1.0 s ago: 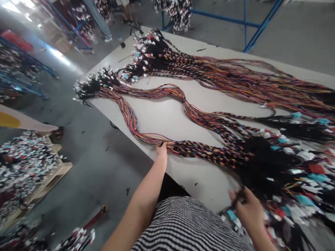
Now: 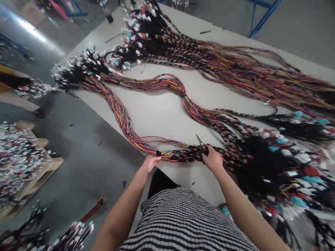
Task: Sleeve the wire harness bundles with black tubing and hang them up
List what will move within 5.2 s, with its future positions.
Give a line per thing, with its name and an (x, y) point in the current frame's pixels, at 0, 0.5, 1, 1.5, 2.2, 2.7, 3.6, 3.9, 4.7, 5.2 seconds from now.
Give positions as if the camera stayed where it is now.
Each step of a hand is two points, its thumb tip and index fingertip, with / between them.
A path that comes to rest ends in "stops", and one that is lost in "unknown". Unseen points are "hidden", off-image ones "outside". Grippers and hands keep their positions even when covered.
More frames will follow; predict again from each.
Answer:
black scissors: (203, 147) (206, 167) (208, 162) (194, 162) (179, 163) (179, 158) (179, 156) (180, 151) (183, 145) (181, 145)
multicolored wire harness bundle: (156, 153) (157, 152) (157, 152) (157, 152) (158, 151) (159, 149) (157, 147) (156, 144) (160, 145) (159, 146)
single multicolored wire harness: (167, 141) (180, 144) (191, 119) (174, 129) stops
black tape tie: (159, 153) (160, 154) (160, 154) (161, 152) (161, 151) (161, 148) (160, 147) (161, 147) stops
left hand: (163, 158)/(163, 155) (175, 142)/(176, 139) (199, 122)/(199, 122) (159, 156)/(159, 153) (163, 155)/(161, 155) (163, 152)/(161, 150) (161, 149)/(160, 151) (161, 144)/(159, 147) (165, 146)/(164, 149) (162, 148)/(161, 150)
right hand: (202, 153)/(204, 149) (207, 172)/(208, 168) (207, 163)/(208, 158) (188, 162)/(191, 166) (173, 163)/(182, 163) (176, 158)/(182, 161) (176, 156)/(179, 159) (177, 153)/(179, 155) (178, 143)/(180, 147) (176, 144)/(180, 146)

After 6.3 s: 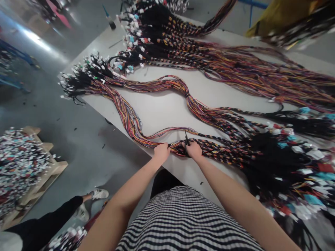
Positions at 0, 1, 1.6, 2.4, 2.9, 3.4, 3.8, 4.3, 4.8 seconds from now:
black scissors: (186, 143) (188, 144) (188, 143) (185, 160) stops
right hand: (182, 143)/(186, 147) (183, 143)/(186, 146) (182, 145)/(185, 148) (182, 158)/(187, 161) stops

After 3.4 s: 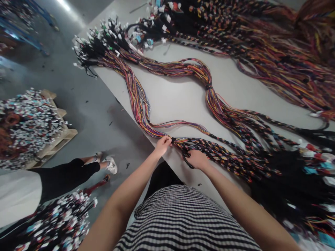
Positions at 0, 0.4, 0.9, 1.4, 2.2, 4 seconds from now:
black scissors: (187, 158) (188, 157) (189, 157) (188, 157) (188, 158) (209, 121)
single multicolored wire harness: (188, 123) (188, 123) (188, 123) (188, 123) (188, 123) (180, 125)
left hand: (172, 139)/(171, 141) (172, 139)/(171, 142) (172, 139)/(170, 142) (172, 139)/(170, 141) (172, 138)/(170, 141) (183, 144)/(182, 142)
right hand: (182, 155)/(187, 158) (181, 156)/(187, 159) (182, 157)/(188, 159) (182, 155)/(187, 159) (184, 155)/(188, 158) (176, 129)/(177, 131)

